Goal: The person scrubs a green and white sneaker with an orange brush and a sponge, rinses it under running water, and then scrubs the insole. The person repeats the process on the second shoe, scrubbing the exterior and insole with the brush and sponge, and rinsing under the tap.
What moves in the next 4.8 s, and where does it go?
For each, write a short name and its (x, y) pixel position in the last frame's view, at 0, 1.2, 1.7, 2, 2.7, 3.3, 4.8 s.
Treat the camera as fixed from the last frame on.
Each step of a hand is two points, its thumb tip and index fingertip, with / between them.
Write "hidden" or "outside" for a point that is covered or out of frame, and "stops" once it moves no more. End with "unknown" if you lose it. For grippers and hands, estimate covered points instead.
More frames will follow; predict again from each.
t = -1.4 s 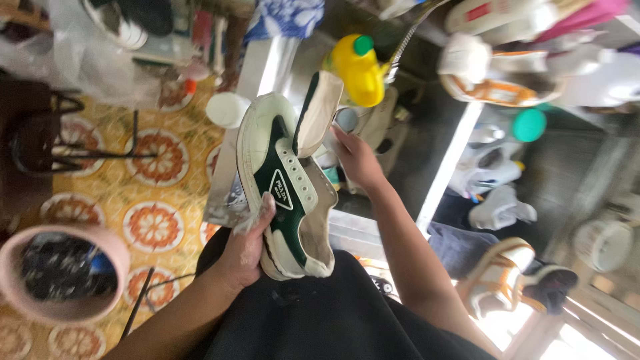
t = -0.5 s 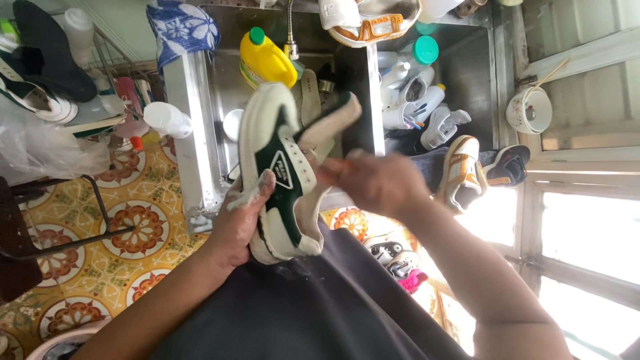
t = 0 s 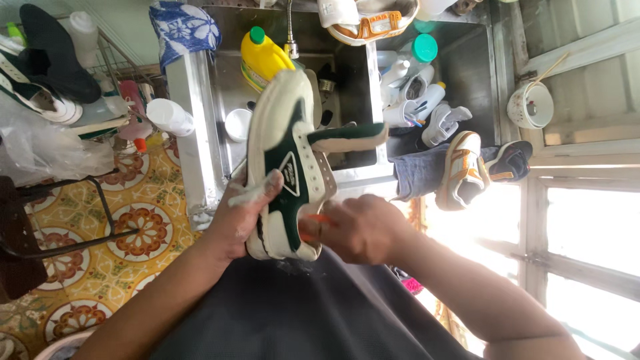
green and white sneaker: (285, 170) (303, 149) (272, 142) (272, 153) (287, 158) (276, 163) (319, 140)
orange scrub brush: (314, 220) (302, 220) (300, 212) (313, 190) (303, 221) (399, 169) (360, 124)
left hand: (278, 176)/(284, 160) (300, 199)/(278, 123) (275, 176)/(262, 136) (267, 176)/(266, 144) (284, 177)/(278, 140) (250, 158)/(271, 160) (332, 144)/(335, 126)
right hand: (309, 220)/(290, 212) (302, 233)/(295, 218) (303, 224)/(295, 195) (324, 203)/(305, 176) (303, 205)/(297, 220) (362, 185)/(364, 185) (356, 151)/(376, 119)

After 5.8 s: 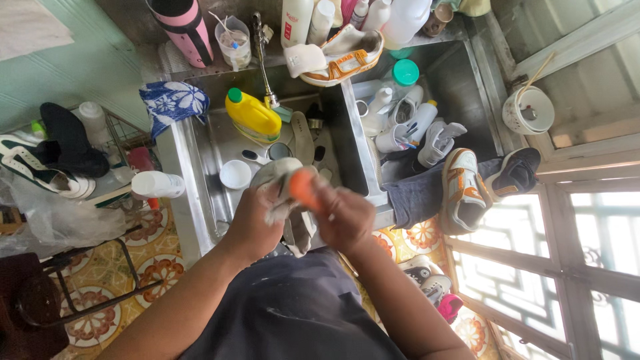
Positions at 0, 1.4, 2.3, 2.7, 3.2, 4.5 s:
green and white sneaker: (287, 195) (299, 147) (286, 147) (286, 166) (283, 150) (306, 172)
orange scrub brush: (306, 189) (320, 128) (288, 36) (272, 25) (299, 55) (316, 154)
left hand: (291, 204)/(309, 183) (289, 141)/(295, 129) (275, 150)/(282, 145) (272, 165)/(276, 161) (278, 147)/(285, 145) (266, 123)/(262, 114)
right hand: (320, 199)/(321, 177) (324, 146)/(325, 117) (295, 49)/(295, 33) (279, 35)/(274, 21) (300, 63)/(307, 50) (311, 172)/(312, 173)

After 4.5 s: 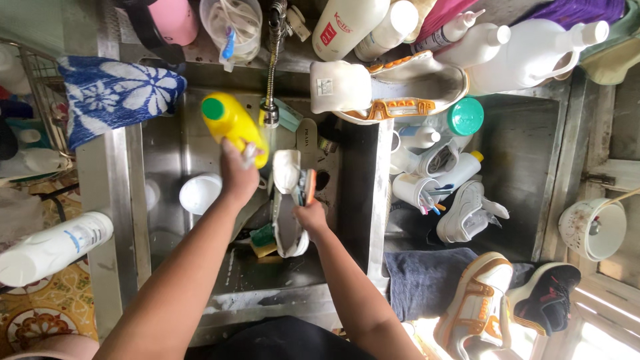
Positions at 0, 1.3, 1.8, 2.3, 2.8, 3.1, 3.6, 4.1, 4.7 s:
green and white sneaker: (289, 205) (239, 191) stops
orange scrub brush: (309, 187) (292, 149) (282, 95) (293, 120) (274, 184) (282, 200) (275, 212) (289, 200) (308, 184)
yellow jug with green cap: (235, 128) (211, 136) stops
flexible metal faucet hose: (272, 75) (272, 75) (271, 87) (305, 81) (316, 115) (314, 118) (308, 116) (315, 111) (324, 100)
left hand: (248, 151)/(244, 137) (179, 282)/(183, 265) (153, 304)/(160, 287) (156, 304)/(166, 284) (157, 306)/(166, 290) (155, 307)/(164, 292) (154, 304)/(164, 288) (233, 248)/(235, 224) (233, 215)/(233, 196)
right hand: (296, 211)/(297, 209) (269, 154)/(275, 154) (251, 92)/(255, 97) (267, 120)/(266, 122) (261, 160)/(264, 165) (266, 177)/(274, 189) (253, 187)/(265, 200) (278, 184)/(283, 190) (279, 165)/(287, 177)

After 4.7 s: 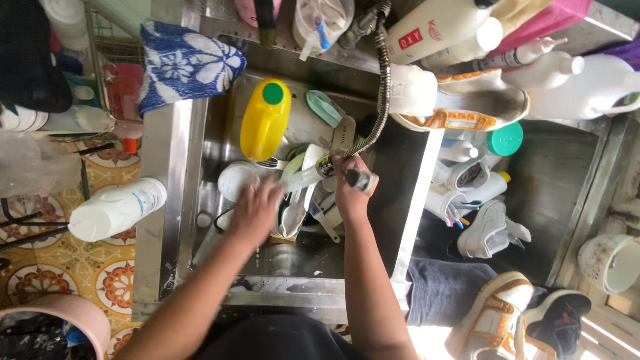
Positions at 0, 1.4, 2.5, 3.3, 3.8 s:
green and white sneaker: (297, 195) (297, 195) (289, 185) (259, 191) (252, 173)
orange scrub brush: (361, 181) (329, 115) (345, 154) (279, 187) (267, 186)
flexible metal faucet hose: (384, 100) (311, 82) (303, 85) stops
small white plastic cup: (237, 181) (237, 181) (237, 181) (231, 146) (234, 125)
left hand: (275, 200)/(278, 181) (279, 130)/(261, 113) (286, 211)/(274, 198) (233, 157)/(225, 149) (249, 206)/(245, 190)
right hand: (335, 158)/(342, 172) (294, 128)/(300, 133) (304, 163)/(310, 163) (265, 209)/(272, 208) (257, 198)/(267, 203)

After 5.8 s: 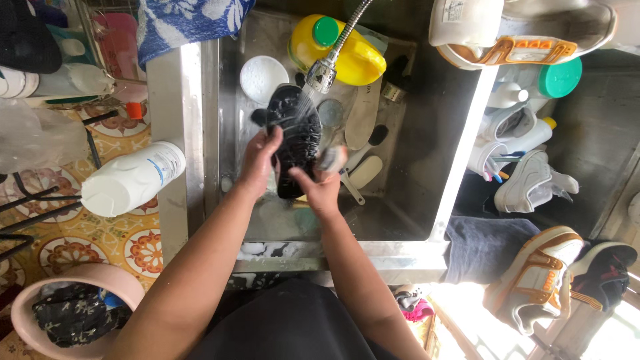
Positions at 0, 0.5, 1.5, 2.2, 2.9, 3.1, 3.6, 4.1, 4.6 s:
green and white sneaker: (294, 138) (289, 136) (300, 141) (309, 177) (350, 251) (372, 278) (393, 316) (441, 253) (437, 259)
orange scrub brush: (331, 161) (334, 153) hidden hidden (340, 170) stops
left hand: (275, 130)/(287, 128) (277, 136)/(282, 125) (277, 140)/(250, 132) (293, 219)/(284, 167) (305, 275)/(327, 249) (328, 320)/(350, 289) (357, 327)/(375, 296) (312, 275)/(312, 245) (226, 261)/(184, 233)
right hand: (291, 171)/(304, 155) (322, 159)/(348, 159) (319, 142)/(299, 138) (332, 188)/(310, 174) (377, 252)/(369, 228) (403, 281)/(394, 251) (435, 337)/(437, 295) (449, 296)/(444, 283) (507, 285)/(520, 284)

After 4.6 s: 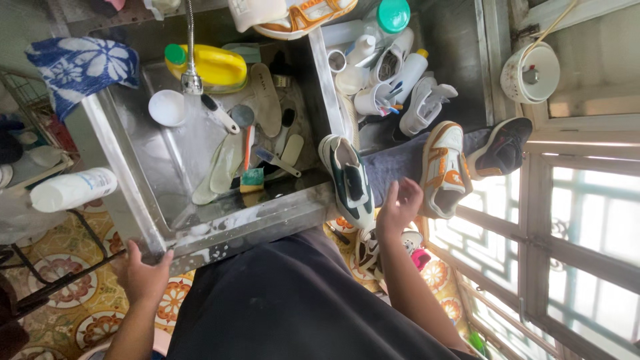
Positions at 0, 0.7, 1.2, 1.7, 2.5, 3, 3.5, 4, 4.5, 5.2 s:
green and white sneaker: outside outside outside outside outside outside outside outside (201, 331) (207, 142)
left hand: (172, 255)/(127, 242) (171, 232)/(147, 222) (182, 231)/(149, 235) (172, 306)/(164, 305) outside unknown
right hand: (391, 183)/(403, 179) (320, 112)/(322, 108) (256, 155)/(258, 151) (268, 136)/(271, 129) (166, 248)/(163, 240) (7, 204)/outside outside outside (218, 320)/(218, 296) (213, 135)/(215, 141)

